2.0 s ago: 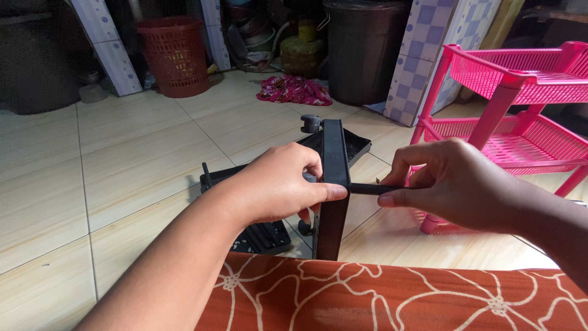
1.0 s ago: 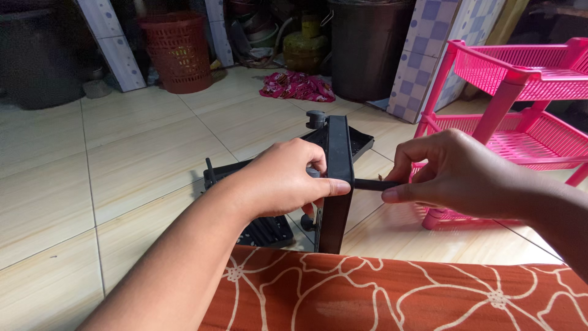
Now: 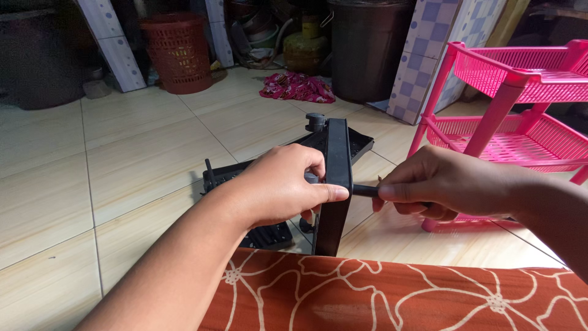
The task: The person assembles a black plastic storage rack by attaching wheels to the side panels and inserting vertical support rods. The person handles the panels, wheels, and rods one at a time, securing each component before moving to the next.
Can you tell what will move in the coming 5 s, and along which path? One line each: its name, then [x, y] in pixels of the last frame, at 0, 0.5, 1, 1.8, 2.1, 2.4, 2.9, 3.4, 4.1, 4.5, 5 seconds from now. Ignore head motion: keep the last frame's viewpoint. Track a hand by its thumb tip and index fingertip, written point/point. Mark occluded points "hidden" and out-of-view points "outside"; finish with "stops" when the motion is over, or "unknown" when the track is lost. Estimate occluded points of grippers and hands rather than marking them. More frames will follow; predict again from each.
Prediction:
black plastic tray panel with wheels: [335, 187] [336, 186] [339, 172] [372, 177] [359, 173] [343, 172] [332, 188] [331, 189] [324, 186] [312, 188] [308, 196]
black support rod: [369, 191] [372, 188] [468, 179] [447, 232] [476, 221] [453, 208] [413, 237] [408, 238] [413, 230] [426, 214] [435, 212]
black support rod: hidden hidden hidden hidden hidden hidden hidden hidden [265, 152] [348, 143] [372, 177]
left hand: [346, 196]/[322, 197] [352, 176]/[322, 196] [333, 163]/[326, 175] [375, 207]/[363, 207] [333, 201]/[322, 210] [262, 207]/[259, 215] [258, 231]/[251, 235] [254, 240]/[251, 244] [285, 181]/[291, 186] [330, 176]/[334, 189] [322, 183]/[327, 200]
right hand: [383, 195]/[386, 211] [378, 200]/[384, 207] [381, 189]/[375, 175] [362, 152]/[368, 158] [358, 160]/[366, 151] [351, 177]/[361, 163] [341, 224]/[349, 207] [337, 232]/[347, 222] [337, 240]/[348, 228] [333, 250]/[348, 235] [328, 246]/[341, 232]

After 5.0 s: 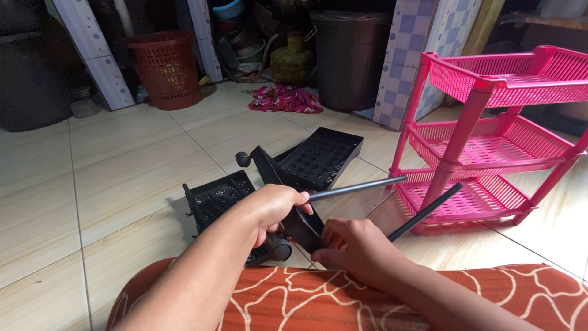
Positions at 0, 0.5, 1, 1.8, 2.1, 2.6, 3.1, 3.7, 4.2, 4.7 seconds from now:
black plastic tray panel with wheels: [292, 210] [293, 214] [287, 206] [283, 203] [288, 204] [289, 206] [289, 207] [287, 204] [277, 202] [272, 202]
black support rod: [415, 220] [415, 229] [409, 239] [399, 231] [404, 222] [400, 222] [407, 223] [406, 242] [376, 264] [372, 260]
black support rod: [354, 188] [351, 196] [348, 205] [320, 202] [350, 152] [345, 173] [354, 178] [366, 182] [370, 192] [364, 189]
left hand: [305, 196]/[312, 212] [305, 199]/[311, 215] [309, 202]/[312, 217] [318, 222]/[308, 218] [305, 240]/[307, 210] [308, 231]/[304, 205] [309, 231]/[304, 203] [309, 233]/[305, 203] [299, 243]/[294, 205] [294, 240]/[291, 203]
right hand: [314, 259]/[327, 245] [323, 220]/[327, 173] [315, 220]/[314, 199] [320, 212]/[316, 193] [346, 176]/[335, 155] [345, 185]/[335, 170] [338, 196]/[324, 182] [344, 204]/[329, 189] [336, 218]/[316, 202] [329, 213]/[323, 198]

